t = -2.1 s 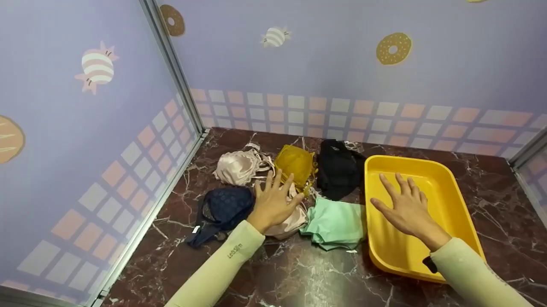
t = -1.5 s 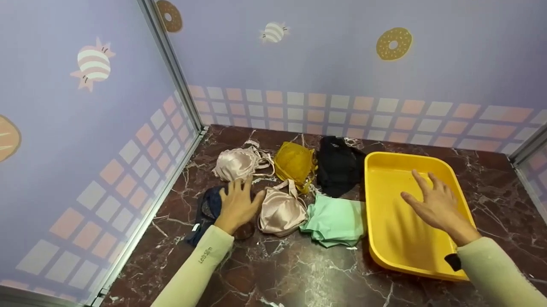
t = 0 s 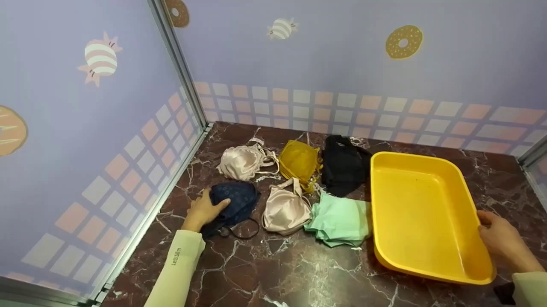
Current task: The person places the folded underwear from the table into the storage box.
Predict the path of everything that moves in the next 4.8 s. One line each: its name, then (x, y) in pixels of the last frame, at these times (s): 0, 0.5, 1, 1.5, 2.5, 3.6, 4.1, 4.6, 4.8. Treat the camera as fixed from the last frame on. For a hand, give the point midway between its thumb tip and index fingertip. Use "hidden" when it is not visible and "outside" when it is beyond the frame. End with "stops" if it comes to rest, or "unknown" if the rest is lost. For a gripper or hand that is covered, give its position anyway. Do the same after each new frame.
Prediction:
navy blue bra: (232, 203) (235, 202) (237, 201) (238, 196) (269, 171) (384, 184) (435, 197) (460, 223) (435, 228)
left hand: (217, 190) (222, 189) (223, 190) (228, 185) (260, 167) (371, 180) (418, 195) (441, 216) (425, 220)

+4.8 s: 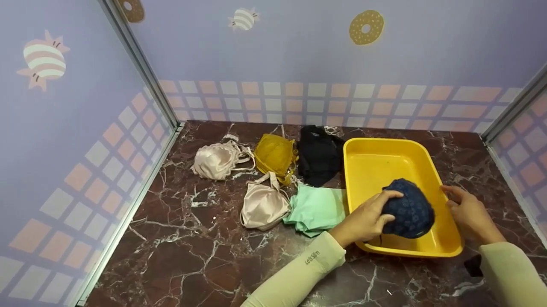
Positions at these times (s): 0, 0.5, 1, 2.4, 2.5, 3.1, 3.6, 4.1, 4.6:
navy blue bra: (406, 209) (380, 219) (384, 225) (402, 226) stops
left hand: (396, 202) (378, 208) (378, 213) (377, 207) (372, 203) (312, 188) (258, 189) (255, 193) (257, 195)

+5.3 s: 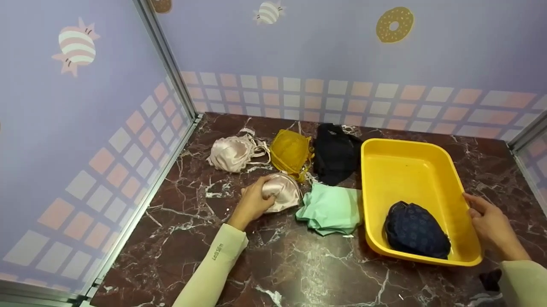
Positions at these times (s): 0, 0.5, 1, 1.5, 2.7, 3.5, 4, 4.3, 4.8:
plain pink satin bra: (280, 193) (283, 182) (299, 174) (325, 162) (429, 136) (498, 170) (454, 212) (433, 221) (424, 198)
left hand: (271, 183) (272, 175) (286, 170) (303, 160) (383, 140) (457, 169) (434, 202) (424, 210) (408, 188)

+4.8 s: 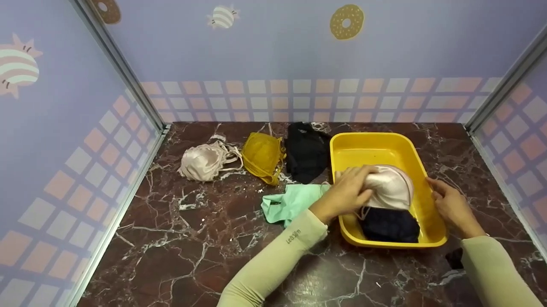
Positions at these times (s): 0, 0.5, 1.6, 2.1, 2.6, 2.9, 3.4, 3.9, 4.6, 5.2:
plain pink satin bra: (385, 188) (357, 178) (437, 187) (477, 188) (407, 202) (389, 213) (398, 210) (390, 208) stops
mint green bra: (294, 203) (294, 203) (294, 203) (294, 203) (294, 203) (294, 203) (294, 203) (294, 203) (301, 209) (303, 210)
left hand: (373, 179) (341, 170) (410, 176) (440, 174) (393, 186) (382, 200) (387, 202) (372, 194) (288, 197) (297, 196)

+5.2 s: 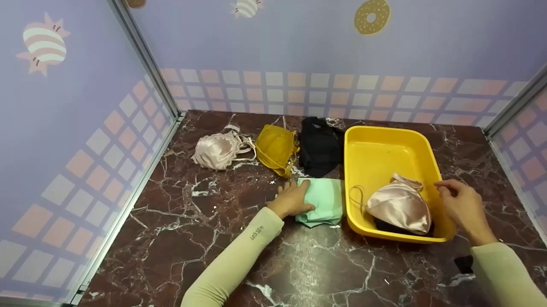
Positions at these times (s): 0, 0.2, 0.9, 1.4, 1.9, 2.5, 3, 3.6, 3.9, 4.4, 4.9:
plain pink satin bra: (399, 206) (399, 206) (389, 203) (401, 176) stops
mint green bra: (320, 201) (321, 201) (311, 195) (308, 186) (322, 173) (375, 182) (406, 198) (406, 204) (405, 208) (405, 206) (396, 204)
left hand: (309, 190) (310, 191) (295, 181) (289, 175) (297, 166) (345, 172) (380, 181) (384, 186) (390, 201) (386, 198) (339, 177)
right hand: (433, 183) (418, 189) (412, 185) (437, 181) (438, 183) (438, 183) (439, 185) stops

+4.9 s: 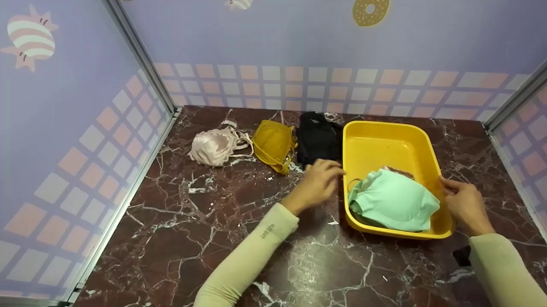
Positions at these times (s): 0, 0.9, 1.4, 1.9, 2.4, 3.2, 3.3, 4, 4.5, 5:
lace-trimmed pink bra: (213, 147) (214, 143) (214, 144) (217, 154) (223, 173) (225, 175) (226, 175) (238, 154) (270, 137) (311, 131)
left hand: (337, 174) (220, 146) (214, 147) (212, 149) (214, 159) (218, 170) (217, 170) (227, 151) (256, 136) (295, 129)

